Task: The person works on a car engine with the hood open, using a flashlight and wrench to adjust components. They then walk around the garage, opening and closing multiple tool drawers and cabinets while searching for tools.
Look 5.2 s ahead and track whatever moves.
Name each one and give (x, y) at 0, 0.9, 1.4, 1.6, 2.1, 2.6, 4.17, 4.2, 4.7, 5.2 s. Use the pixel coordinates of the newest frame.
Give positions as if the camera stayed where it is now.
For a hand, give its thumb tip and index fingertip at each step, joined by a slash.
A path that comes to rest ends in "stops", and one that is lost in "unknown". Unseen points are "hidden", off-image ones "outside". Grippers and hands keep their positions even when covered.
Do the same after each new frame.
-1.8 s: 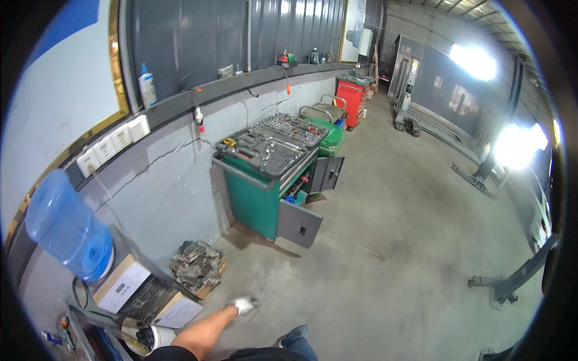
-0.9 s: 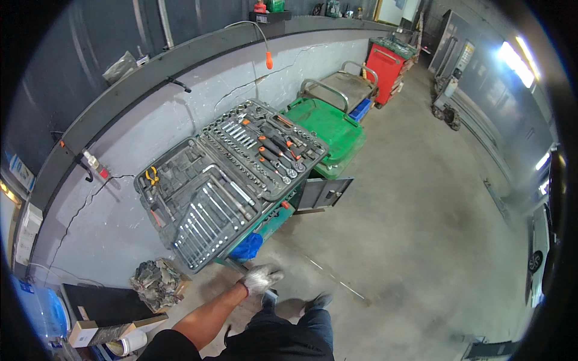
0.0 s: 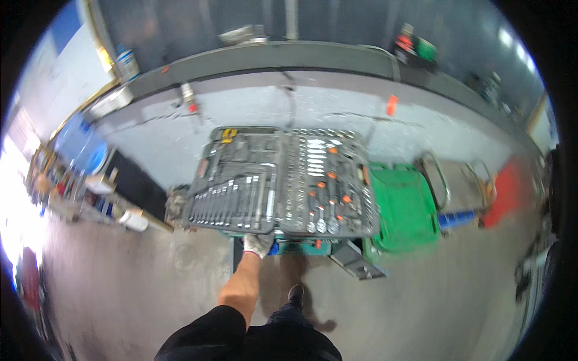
ratchet wrench with black handle: outside (393, 320) (385, 343) (385, 351) (391, 350) (399, 350) (379, 339) (379, 339) (385, 352) (397, 353)
black tool drawer with blue case and hex keys: (278, 237) (280, 262) (276, 271) (280, 271) stops
left hand: (255, 220)/(262, 216) (255, 299)/(255, 299) (251, 312)/(253, 311) (261, 317)/(260, 320) (287, 252)/(277, 241) (290, 267)/(281, 255) (282, 294)/(273, 278) (281, 293)/(273, 277) (323, 229)/(315, 214) (320, 258)/(318, 247)
right hand: outside (386, 315)/(385, 315) (380, 339)/(379, 340) (379, 350)/(379, 352) (388, 351)/(387, 352) (394, 347)/(392, 349) (375, 339)/(374, 339) (375, 339)/(374, 339) (381, 356)/(380, 356) (391, 354)/(390, 354)

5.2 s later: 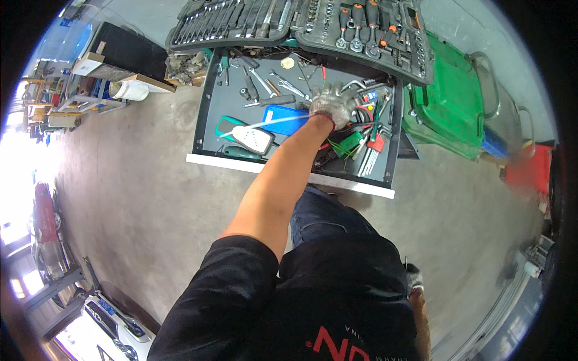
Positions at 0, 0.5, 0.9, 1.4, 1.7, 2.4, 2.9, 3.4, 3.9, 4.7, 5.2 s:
ratchet wrench with black handle: (406, 267) (404, 247) (395, 272) (385, 274) (391, 257) (399, 256) (405, 255) (395, 249) (391, 258) (388, 258) (386, 268)
black tool drawer with red multimeter and metal tray: hidden hidden hidden hidden hidden (291, 78) (302, 90) (292, 116) (297, 116) (296, 117) (303, 117)
left hand: (349, 102)/(347, 90) (333, 113)/(326, 105) (337, 100)/(327, 76) (271, 163)/(264, 152) (278, 184)/(278, 183) (292, 70)/(300, 66) (291, 106)/(293, 106) (278, 166)/(279, 168) (285, 167)/(281, 175) (280, 165)/(276, 174) (305, 161)/(299, 162)
right hand: (399, 266)/(398, 265) (401, 245)/(400, 243) (391, 267)/(389, 267) (381, 269)/(380, 268) (388, 252)/(387, 252) (389, 247)/(384, 250) (405, 244)/(402, 245) (392, 243)/(391, 243) (385, 259)/(383, 259) (384, 251)/(382, 251) (380, 268)/(378, 271)

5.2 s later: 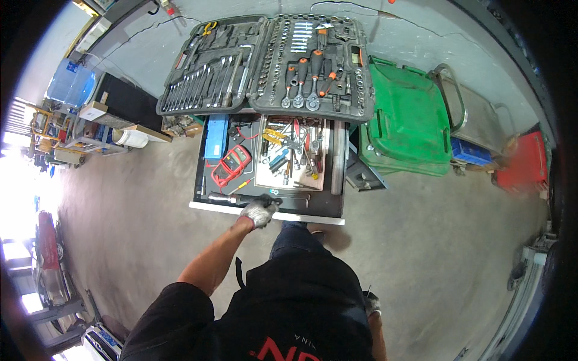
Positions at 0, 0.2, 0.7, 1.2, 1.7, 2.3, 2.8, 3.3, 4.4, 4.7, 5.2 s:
ratchet wrench with black handle: (368, 295) (373, 299) (382, 301) (383, 294) (389, 294) (389, 273) (394, 257) (404, 250) hidden hidden hidden
left hand: (276, 203)/(273, 205) (291, 163)/(285, 159) (281, 164)/(284, 147) (290, 158)/(279, 146) (322, 162)/(310, 141) (270, 222)/(267, 224) (274, 219)/(273, 219) (330, 194)/(332, 195) (465, 239)/(466, 243) (493, 238)/(491, 238) (518, 227)/(518, 231)
right hand: (361, 295)/(359, 298) (367, 298)/(365, 299) (376, 296)/(375, 294) (378, 290)/(376, 290) (382, 290)/(381, 289) (381, 278)/(380, 277) (387, 258)/(384, 260) (399, 252)/(396, 250) (469, 269)/(467, 266) (480, 281)/(480, 278) (515, 254)/(513, 256)

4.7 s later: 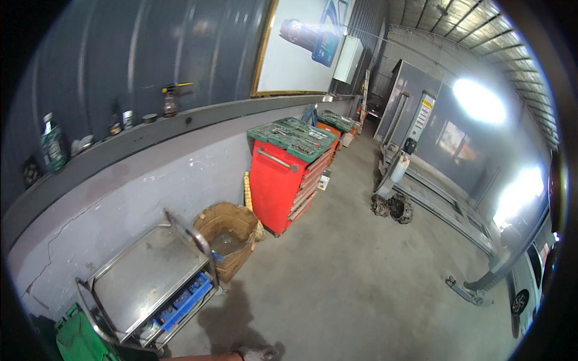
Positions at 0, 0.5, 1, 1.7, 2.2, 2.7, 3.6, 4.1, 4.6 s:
ratchet wrench with black handle: hidden hidden (333, 192) (335, 151) (330, 141) (326, 143) (321, 145) stops
left hand: (268, 358)/(272, 354) (306, 282)/(313, 281) (334, 194)/(333, 193) (325, 156)/(323, 157) (281, 136)/(274, 138) (262, 150)/(257, 153) (289, 143)/(287, 147) (287, 144)/(282, 149) (316, 158)/(313, 155)
right hand: outside (341, 298)/(341, 300) (337, 191)/(332, 191) (332, 150)/(330, 151) (327, 138)/(325, 138) (324, 142)/(320, 144) (321, 144)/(317, 145) (322, 143)/(318, 144) (324, 147)/(320, 148)

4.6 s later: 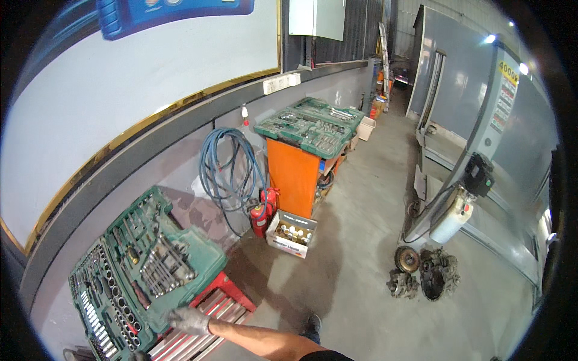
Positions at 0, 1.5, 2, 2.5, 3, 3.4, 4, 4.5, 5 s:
ratchet wrench with black handle: (173, 317) (374, 229) (365, 190) (338, 208) (340, 225) (280, 277) (220, 317) (256, 349) outside
red tool drawer with silver handle: (185, 325) (185, 325) (185, 325) (185, 325) (185, 325) (185, 325) (168, 320) (181, 335) (188, 339)
left hand: (147, 360)/(142, 352) (284, 211)/(282, 214) (312, 259)/(313, 262) (344, 258)/(349, 265) (364, 320)/(370, 319) (341, 343)/(342, 340) outside outside outside
right hand: (176, 324)/(175, 319) (378, 228)/(372, 228) (357, 193)/(359, 193) (334, 213)/(338, 215) (336, 231)/(337, 232) (258, 275)/(263, 281) (201, 304)/(205, 305) (235, 336)/(238, 337) (245, 350)/(250, 351)

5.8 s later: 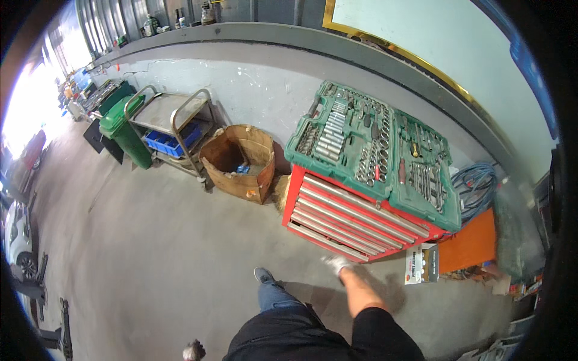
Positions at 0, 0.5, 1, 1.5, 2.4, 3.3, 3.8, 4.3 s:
ratchet wrench with black handle: (302, 278) (271, 257) (210, 222) (159, 203) hidden (56, 143) stops
left hand: (190, 342)/(195, 343) (210, 342)/(216, 347) (163, 311)/(166, 314) (99, 254)/(103, 259) (73, 212)/(73, 214) (57, 143)/(57, 144) (59, 141)/(59, 142) (54, 139)/(54, 142)
right hand: (319, 257)/(325, 259) (248, 251)/(257, 255) (198, 217)/(201, 222) (154, 198)/(158, 201) (109, 171)/(114, 172) (55, 140)/(56, 144) (57, 133)/(59, 136) (54, 137)/(56, 138)

